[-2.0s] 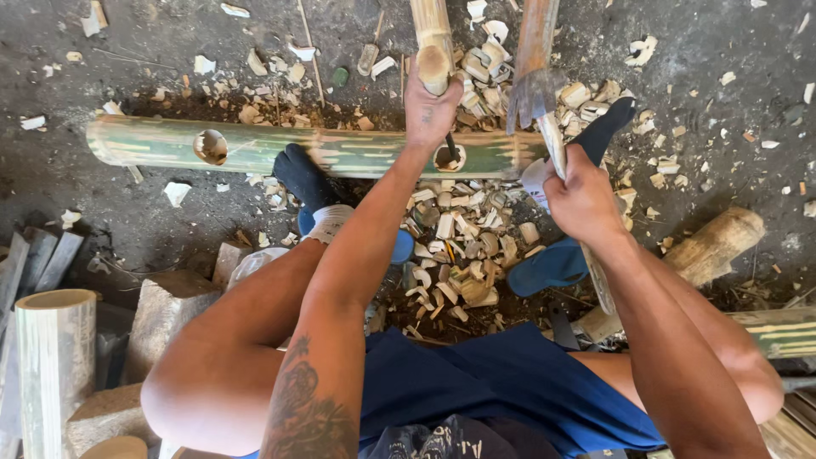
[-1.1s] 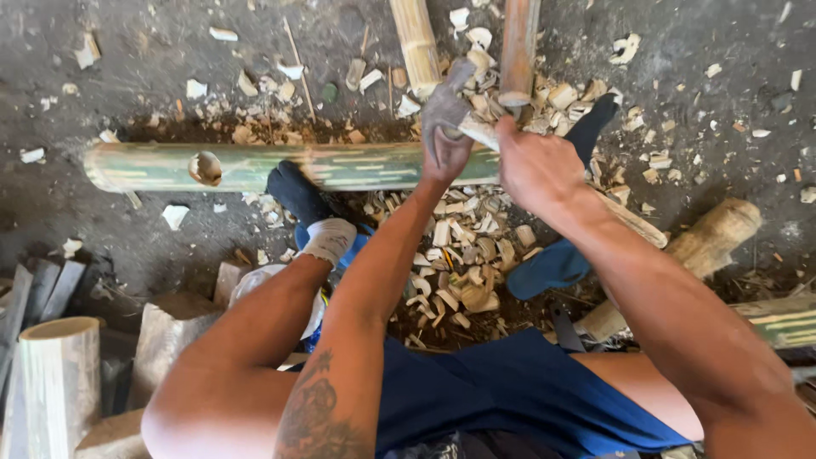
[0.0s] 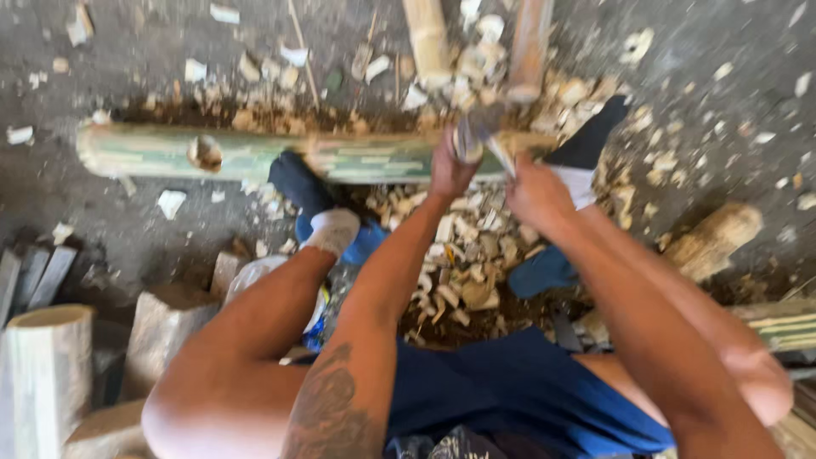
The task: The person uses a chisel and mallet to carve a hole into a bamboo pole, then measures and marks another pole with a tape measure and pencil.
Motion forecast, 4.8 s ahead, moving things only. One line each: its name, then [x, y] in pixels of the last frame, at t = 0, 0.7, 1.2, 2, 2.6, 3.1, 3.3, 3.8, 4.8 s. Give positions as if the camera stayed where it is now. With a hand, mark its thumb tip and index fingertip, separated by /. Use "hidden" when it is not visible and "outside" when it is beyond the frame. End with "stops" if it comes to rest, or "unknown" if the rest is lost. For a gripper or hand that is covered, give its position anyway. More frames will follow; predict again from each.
claw hammer with wooden handle: [500, 154] [553, 154] [500, 151] [575, 184] [545, 178] [550, 161] [557, 150] [559, 137] [513, 165]
chisel with wooden handle: [463, 147] [447, 122] [456, 143] [466, 149] [409, 114] [468, 114] [465, 122] [459, 142] [452, 134]
left hand: [482, 141]/[467, 114] [475, 115]/[464, 102] [482, 135]/[471, 105] [490, 160]/[482, 131] [422, 91]/[401, 84] [494, 116]/[480, 86] [490, 130]/[484, 104] [491, 154]/[486, 126] [473, 133]/[464, 118]
right hand: [514, 177]/[525, 158] [554, 179]/[555, 168] [523, 171]/[527, 157] [539, 177]/[551, 159] [546, 201]/[551, 192] [546, 181]/[547, 172] [557, 176]/[559, 165] [562, 176]/[577, 161] [520, 197]/[531, 180]

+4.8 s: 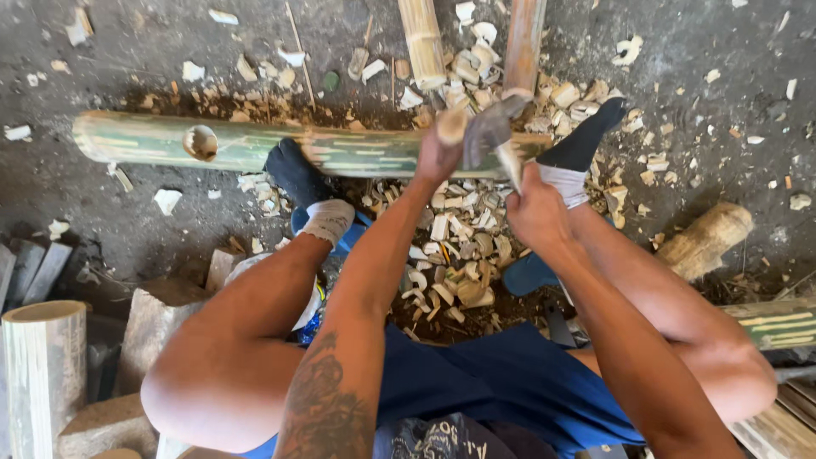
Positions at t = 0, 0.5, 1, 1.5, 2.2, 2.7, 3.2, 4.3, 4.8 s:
claw hammer with wooden handle: [510, 162] [525, 154] [515, 142] [464, 129] [505, 87] [598, 132] [527, 169] [476, 131] [478, 164]
chisel with wooden handle: [449, 131] [421, 110] [415, 113] [427, 137] [432, 132] [453, 151] [439, 111] [440, 133] [441, 154]
left hand: [471, 131]/[461, 115] [441, 97]/[421, 80] [438, 93]/[418, 80] [450, 115]/[428, 93] [466, 123]/[451, 108] [478, 153]/[466, 141] [461, 97]/[449, 82] [470, 132]/[457, 106] [465, 129]/[453, 100]
right hand: [518, 194]/[528, 177] [524, 180]/[526, 171] [516, 167]/[516, 157] [486, 148]/[487, 130] [511, 130]/[518, 100] [545, 164]/[563, 133] [526, 196]/[529, 183] [498, 155]/[502, 136] [490, 187]/[500, 161]

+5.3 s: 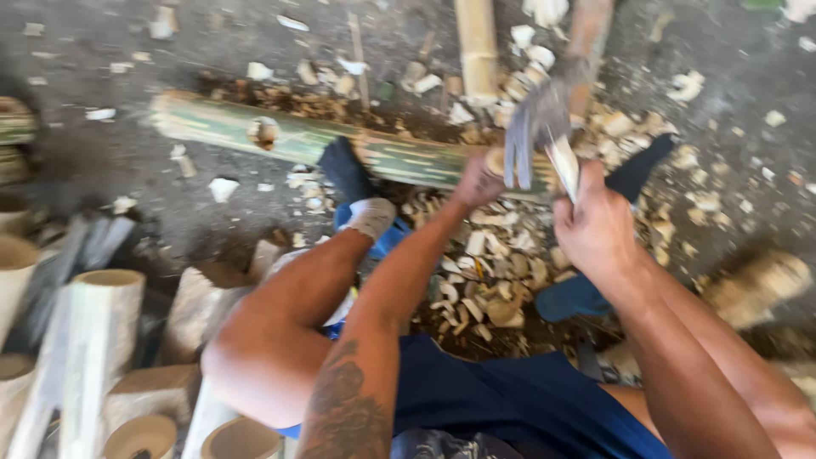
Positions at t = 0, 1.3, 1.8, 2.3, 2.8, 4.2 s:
claw hammer with wooden handle: [562, 159] [525, 211] [547, 199] [593, 241] [532, 280] [523, 252]
chisel with wooden handle: [492, 164] [470, 171] [492, 173] [494, 174] [486, 221] [510, 208]
left hand: [523, 182]/[523, 158] [458, 146]/[472, 136] [508, 193]/[504, 156] [496, 193]/[497, 155] [474, 233]/[501, 226] [497, 227]/[524, 184]
right hand: [562, 199]/[579, 178] [535, 232]/[542, 205] [543, 220]/[549, 202] [576, 251]/[588, 246] [523, 291]/[544, 286] [516, 272]/[538, 266]

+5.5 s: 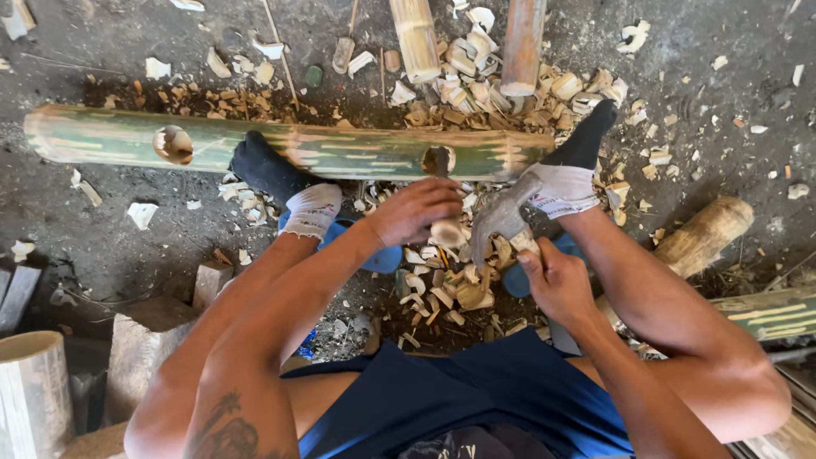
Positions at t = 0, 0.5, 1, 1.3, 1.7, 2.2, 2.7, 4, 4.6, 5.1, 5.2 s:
claw hammer with wooden handle: [524, 241] [501, 257] [472, 241] [483, 192] [487, 185] [493, 194] [564, 204] [538, 251] [511, 230] [509, 216] [545, 238]
chisel with wooden handle: [444, 207] [445, 197] [451, 181] [440, 178] [452, 166] [464, 176] [432, 115] [469, 193] stops
left hand: [440, 235]/[468, 211] [439, 228]/[467, 202] [430, 175]/[464, 163] [452, 197]/[462, 157] [468, 186]/[469, 137] [480, 188]/[478, 144] [452, 132]/[431, 87] [488, 229]/[499, 197] [488, 200]/[491, 181] [491, 200]/[484, 183] [486, 212]/[482, 182]
right hand: [521, 255]/[537, 262] [499, 273]/[516, 271] [471, 256]/[501, 250] [477, 206]/[503, 203] [487, 194]/[499, 191] [497, 208]/[504, 201] [565, 213]/[551, 227] [533, 263]/[550, 268] [513, 248]/[518, 238] [512, 237]/[512, 230] [547, 247]/[542, 234]

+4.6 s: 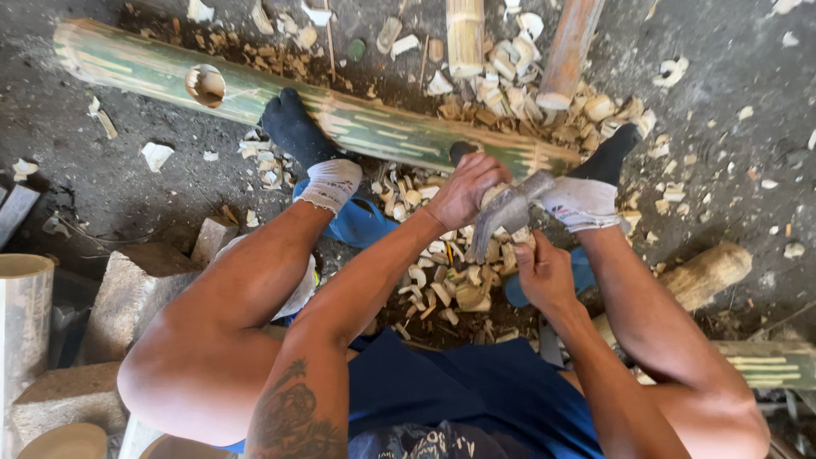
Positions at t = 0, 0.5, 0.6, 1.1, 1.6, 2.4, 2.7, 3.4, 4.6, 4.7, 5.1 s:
claw hammer with wooden handle: [520, 232] [522, 217] [556, 243] [537, 226] [524, 250] [497, 222] [511, 238] [488, 260] [485, 250] [482, 244] [472, 236]
chisel with wooden handle: [481, 182] [483, 180] [481, 184] [477, 198] [469, 196] [466, 181] [473, 180] [449, 191] [443, 182] [444, 181] [447, 174]
left hand: [502, 200]/[510, 180] [506, 199]/[504, 180] [499, 210]/[502, 179] [484, 215]/[498, 203] [459, 199]/[489, 200] [476, 183]/[488, 159] [467, 203]/[494, 166] [444, 208]/[459, 207] [436, 187]/[467, 190] [442, 189]/[468, 185] [436, 197]/[462, 186]
right hand: [520, 249]/[525, 241] [522, 237]/[522, 232] [557, 251]/[553, 239] [537, 239]/[533, 246] [526, 262]/[532, 267] [498, 238]/[513, 242] [499, 237]/[507, 230] [482, 269]/[506, 272] [471, 261]/[504, 260] [469, 253]/[504, 254] [453, 248]/[489, 248]

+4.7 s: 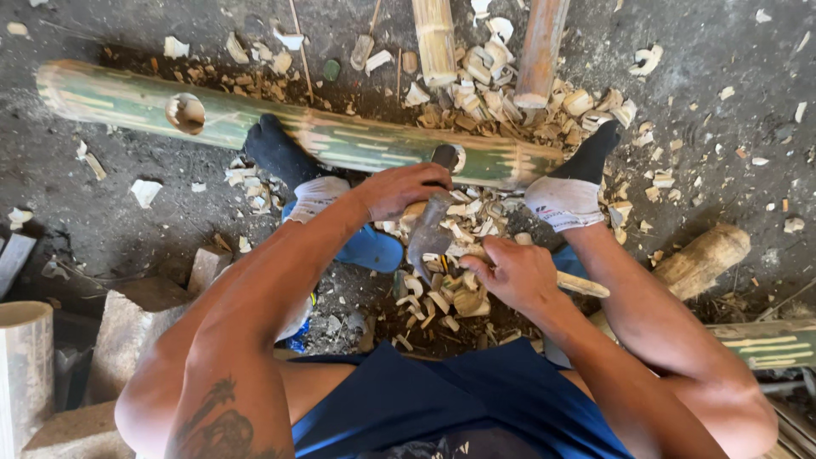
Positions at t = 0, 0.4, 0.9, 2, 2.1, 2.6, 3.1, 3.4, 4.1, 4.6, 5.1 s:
claw hammer with wooden handle: [472, 252] [460, 245] [458, 264] [442, 287] [455, 290] [474, 191] [474, 189] [478, 192] [545, 228] [518, 251] [482, 245]
chisel with wooden handle: [428, 191] [431, 184] [428, 195] [426, 189] [429, 186] [430, 163] [437, 166] [444, 161] [450, 199] [447, 197] [444, 179]
left hand: [428, 199]/[452, 193] [423, 208]/[447, 195] [419, 213]/[451, 191] [425, 207]/[447, 185] [425, 207]/[447, 186] [448, 183]/[454, 160] [443, 184]/[464, 134] [445, 189]/[466, 150] [439, 211]/[472, 202] [434, 214]/[470, 200] [433, 212]/[471, 189]
right hand: [459, 263]/[495, 260] [442, 259]/[478, 256] [448, 278]/[479, 262] [436, 300]/[471, 281] [440, 288]/[474, 268] [464, 217]/[488, 210] [476, 200]/[492, 197] [479, 206]/[492, 205] [543, 239]/[548, 253] [515, 266]/[531, 272] [475, 266]/[504, 265]

